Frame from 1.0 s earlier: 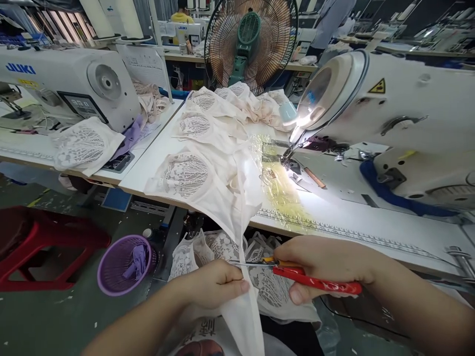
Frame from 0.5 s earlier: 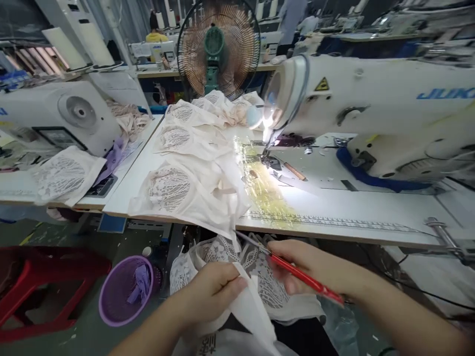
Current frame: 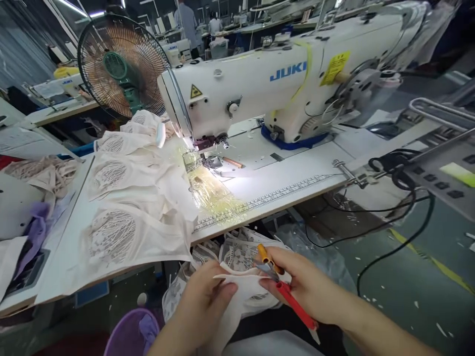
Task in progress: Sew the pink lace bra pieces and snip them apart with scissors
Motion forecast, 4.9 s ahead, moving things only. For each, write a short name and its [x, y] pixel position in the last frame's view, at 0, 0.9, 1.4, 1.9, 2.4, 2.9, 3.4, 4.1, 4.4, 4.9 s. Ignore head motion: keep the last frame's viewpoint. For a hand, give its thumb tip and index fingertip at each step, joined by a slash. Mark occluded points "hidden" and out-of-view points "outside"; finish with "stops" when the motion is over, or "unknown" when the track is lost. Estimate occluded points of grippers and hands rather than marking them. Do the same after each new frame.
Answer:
red and orange handled scissors: [281, 284] [258, 261] [284, 279] [288, 275] [292, 280] [295, 278] [289, 274] [276, 282] [271, 292] [266, 286]
pale pink lace bra piece: [237, 302] [257, 302] [243, 312] [241, 309] [241, 315] [241, 320] [238, 317] [227, 313] [242, 314] [240, 315]
left hand: [233, 281]/[235, 294] [249, 303]/[243, 316] [243, 304]/[234, 302] [236, 293]/[233, 305] [227, 287]/[234, 274] [237, 299]/[240, 302] [224, 293]/[221, 304] [206, 296]/[196, 277] [240, 301]/[242, 304] [242, 289]/[228, 319]
right hand: [259, 283]/[266, 281] [274, 282]/[266, 268] [263, 282]/[272, 284] [266, 289]/[272, 279] [266, 277]/[279, 282] [269, 280]/[277, 285] [263, 278]/[274, 281] [251, 285]/[261, 281] [251, 296]/[257, 293] [246, 293]/[256, 287]

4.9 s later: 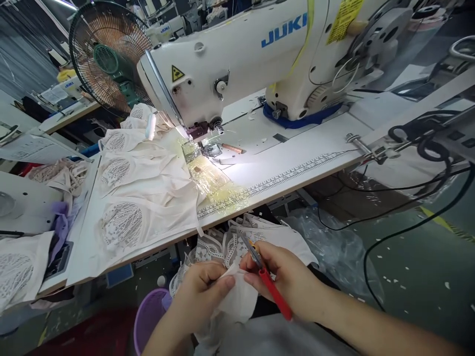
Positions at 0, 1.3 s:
red and orange handled scissors: [262, 270] [272, 255]
left hand: [237, 273]/[226, 300] [220, 278]/[212, 273]
right hand: [242, 277]/[253, 271] [245, 261]/[255, 264]

